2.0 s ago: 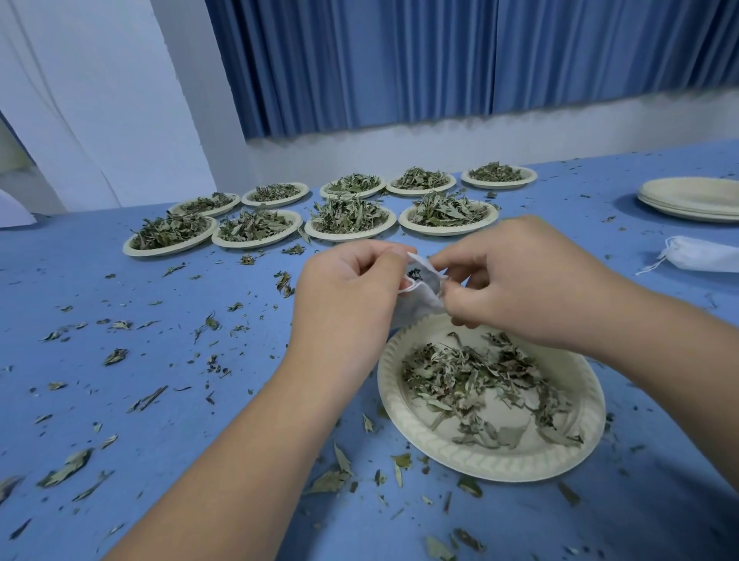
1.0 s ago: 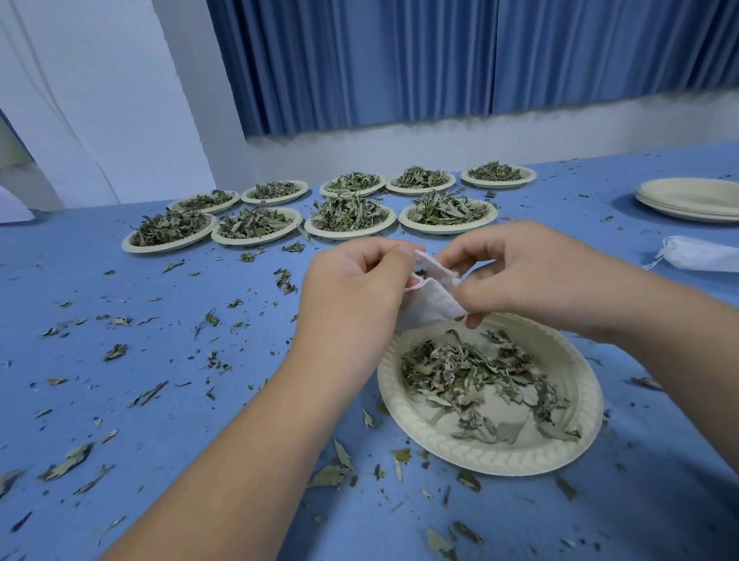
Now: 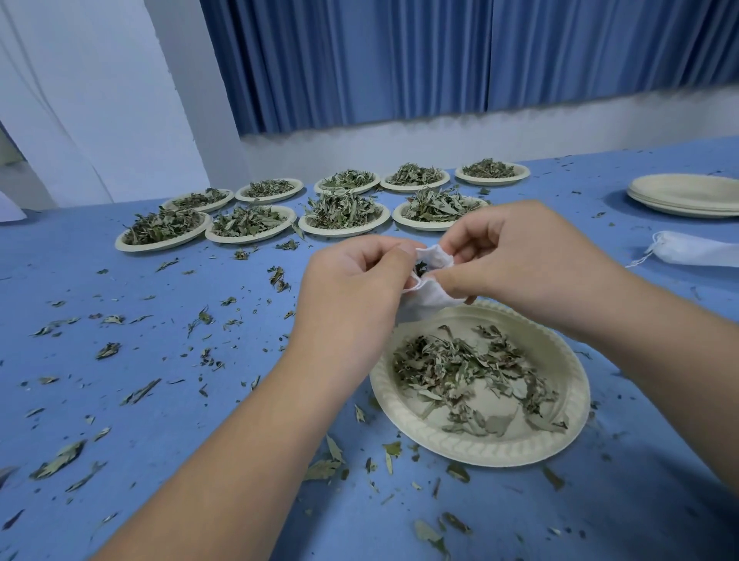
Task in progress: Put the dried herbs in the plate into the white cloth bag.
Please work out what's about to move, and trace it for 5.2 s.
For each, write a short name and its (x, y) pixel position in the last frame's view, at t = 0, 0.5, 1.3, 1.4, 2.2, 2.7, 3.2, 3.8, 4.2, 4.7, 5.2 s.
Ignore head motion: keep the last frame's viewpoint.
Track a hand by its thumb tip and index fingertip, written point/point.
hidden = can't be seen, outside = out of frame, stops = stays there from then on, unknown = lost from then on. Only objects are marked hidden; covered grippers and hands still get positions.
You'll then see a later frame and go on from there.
white cloth drawstring bag: (425, 289) (421, 293) (352, 261) (354, 262) (367, 264) (389, 274) (415, 301) (435, 319) (440, 320) (436, 311) (417, 287)
bunch of dried herbs: (469, 372) (469, 372) (469, 372) (455, 393) (418, 394) (440, 378) (470, 295) (456, 293) (473, 294) (457, 279) (501, 380)
left hand: (407, 248)/(433, 259) (398, 253)/(421, 263) (318, 211)/(342, 217) (320, 212)/(345, 215) (335, 215)/(360, 226) (362, 229)/(383, 239) (397, 253)/(423, 267) (435, 267)/(461, 282) (436, 265)/(464, 280) (425, 254)/(454, 266) (395, 243)/(420, 249)
right hand: (426, 284)/(432, 273) (415, 268)/(434, 283) (452, 419)/(387, 356) (446, 430)/(382, 360) (404, 401)/(408, 393) (407, 384)/(408, 387) (446, 292)/(439, 289) (443, 293)/(439, 309) (440, 296)/(440, 286) (440, 290)/(434, 271) (457, 268)/(443, 249)

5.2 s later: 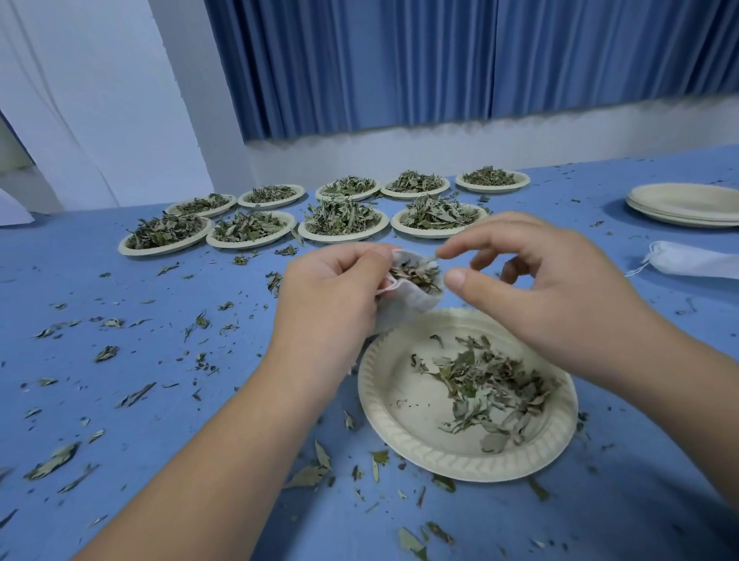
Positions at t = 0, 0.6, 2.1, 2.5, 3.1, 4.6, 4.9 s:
white cloth drawstring bag: (406, 296) (439, 313) (401, 292) (399, 290) (378, 279) (433, 327) (445, 329)
bunch of dried herbs: (485, 390) (485, 390) (485, 390) (429, 401) (430, 384) (465, 306) (462, 310)
left hand: (385, 253)/(409, 258) (428, 271)/(456, 285) (377, 245)/(403, 251) (372, 247)/(399, 250) (344, 228)/(375, 234) (427, 270)/(459, 287) (440, 280)/(470, 279)
right hand: (443, 278)/(431, 259) (417, 305)/(427, 300) (468, 453)/(402, 342) (410, 426)/(370, 371) (411, 398)/(394, 386) (447, 307)/(440, 314) (446, 307)/(444, 321)

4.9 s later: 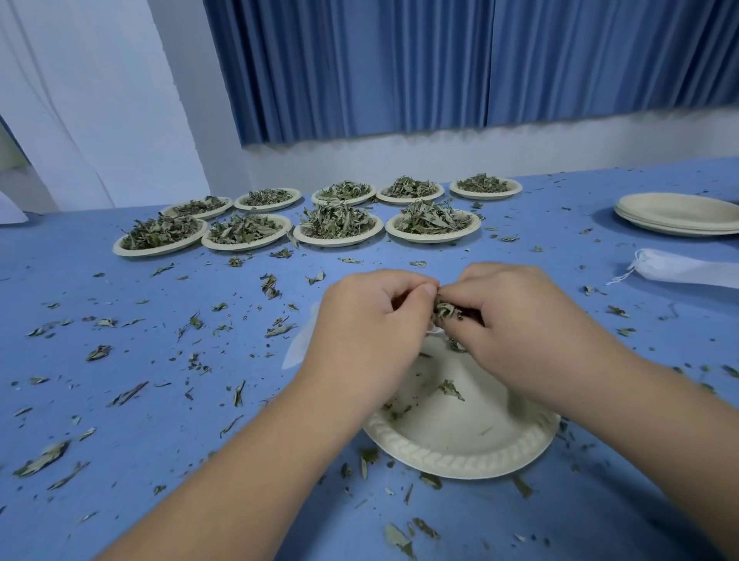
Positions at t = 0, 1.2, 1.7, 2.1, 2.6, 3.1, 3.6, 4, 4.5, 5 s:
white cloth drawstring bag: (434, 330) (429, 329) (426, 319) (426, 320) (400, 306) (404, 308) (429, 318) (429, 320) (412, 301) (408, 291)
bunch of dried herbs: (450, 311) (449, 328) (446, 307) (447, 311) (430, 295) (420, 285) (437, 299) (431, 292) (425, 282) (412, 273)
left hand: (430, 283)/(458, 282) (425, 274)/(449, 282) (420, 269)/(444, 280) (419, 270)/(445, 289) (391, 255)/(414, 262) (395, 258)/(416, 264) (422, 269)/(449, 276) (421, 267)/(447, 281) (392, 255)/(417, 260) (377, 254)/(403, 253)
right hand: (436, 309)/(433, 323) (431, 298)/(416, 312) (430, 298)/(418, 294) (423, 300)/(427, 295) (407, 337)/(390, 280) (426, 297)/(405, 268) (441, 295)/(427, 296) (425, 289)/(422, 291) (437, 267)/(420, 245) (429, 307)/(436, 272)

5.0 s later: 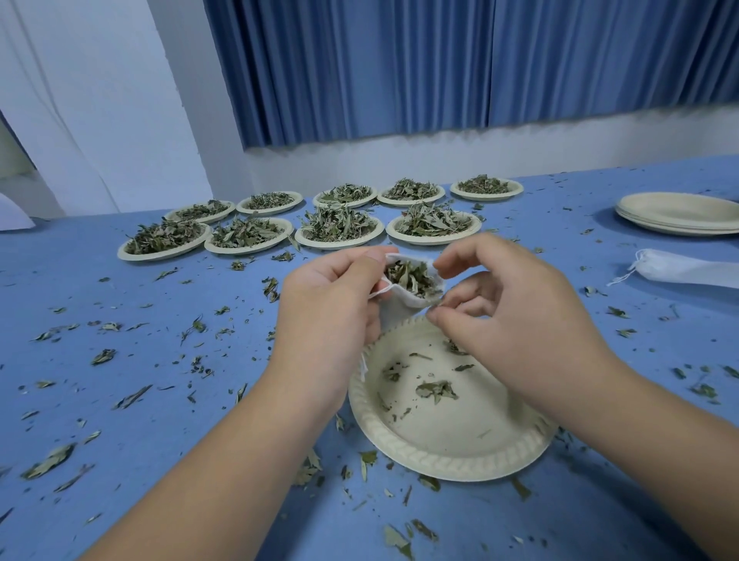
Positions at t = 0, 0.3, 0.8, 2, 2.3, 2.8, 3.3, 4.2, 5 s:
white cloth drawstring bag: (406, 294) (408, 295) (431, 302) (390, 288) (382, 293) (376, 281) (383, 287) (384, 288) (374, 284)
bunch of dried herbs: (410, 276) (414, 279) (431, 288) hidden hidden hidden hidden hidden hidden
left hand: (375, 258)/(401, 257) (379, 259)/(404, 257) (410, 264)/(434, 272) (367, 251)/(393, 264) (362, 257)/(381, 272) (348, 241)/(371, 254) (355, 248)/(377, 261) (356, 250)/(378, 259) (349, 244)/(372, 252)
right hand: (428, 310)/(433, 275) (426, 300)/(427, 288) (418, 292)/(441, 269) (386, 292)/(387, 281) (380, 281)/(372, 276) (414, 295)/(435, 309) (404, 380)/(433, 376) (379, 413)/(357, 380) (407, 328)/(400, 335)

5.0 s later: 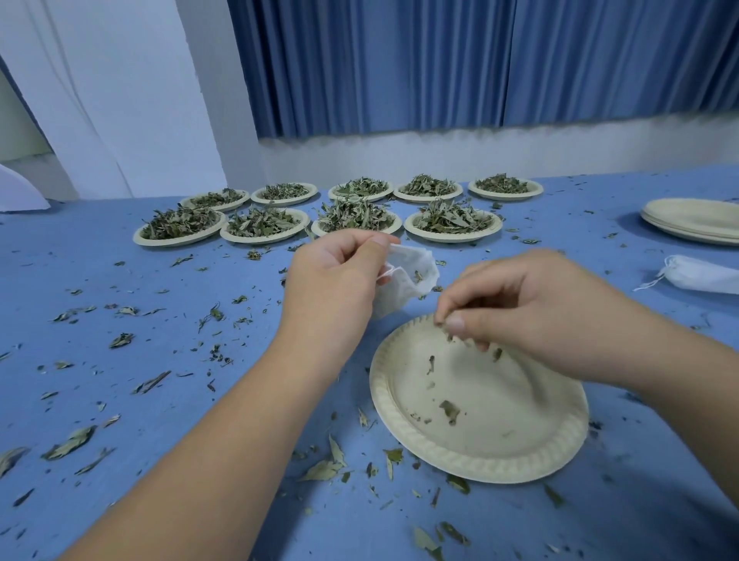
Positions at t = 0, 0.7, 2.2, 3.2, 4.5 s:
white cloth drawstring bag: (404, 279) (381, 285) (389, 274) (389, 277) (388, 266)
left hand: (381, 237)/(405, 246) (379, 240)/(402, 242) (360, 239)/(383, 236) (371, 238)/(394, 236) (379, 238)/(400, 234)
right hand: (440, 326)/(434, 333) (398, 260)/(393, 265) (419, 413)/(390, 364) (455, 274)/(455, 281) (398, 265)/(395, 237)

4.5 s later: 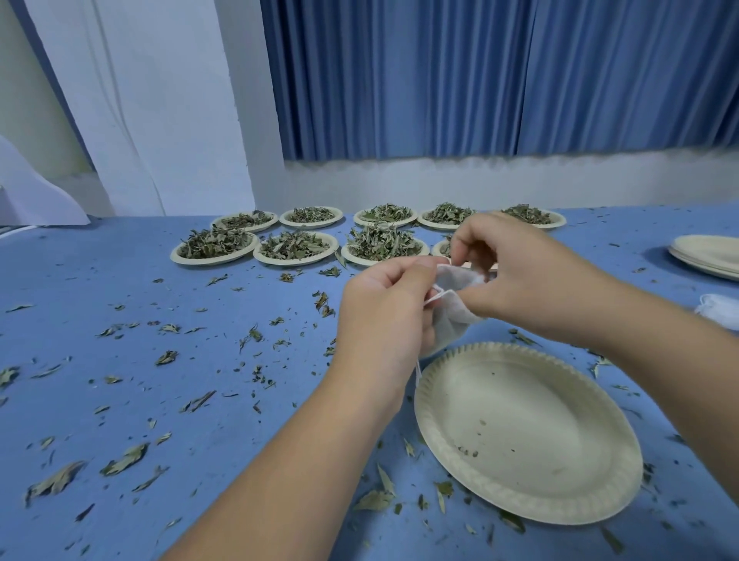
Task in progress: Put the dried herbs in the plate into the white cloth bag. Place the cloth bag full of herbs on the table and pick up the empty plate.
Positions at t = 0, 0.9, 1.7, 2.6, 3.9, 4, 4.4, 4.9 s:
white cloth drawstring bag: (453, 303) (496, 320) outside outside outside stops
beige paper plate: (528, 431) (528, 431) (528, 431) (528, 431) (528, 431) (532, 427) (658, 329) outside
left hand: (429, 271)/(451, 268) (482, 272)/(507, 290) outside outside (431, 344)/(418, 333) (434, 372)/(414, 348) (538, 302)/(527, 279) (589, 299)/(603, 295)
right hand: (449, 298)/(446, 271) (469, 301)/(490, 293) outside outside (648, 393)/(648, 405) (639, 406)/(635, 422) (737, 351)/(729, 326) outside

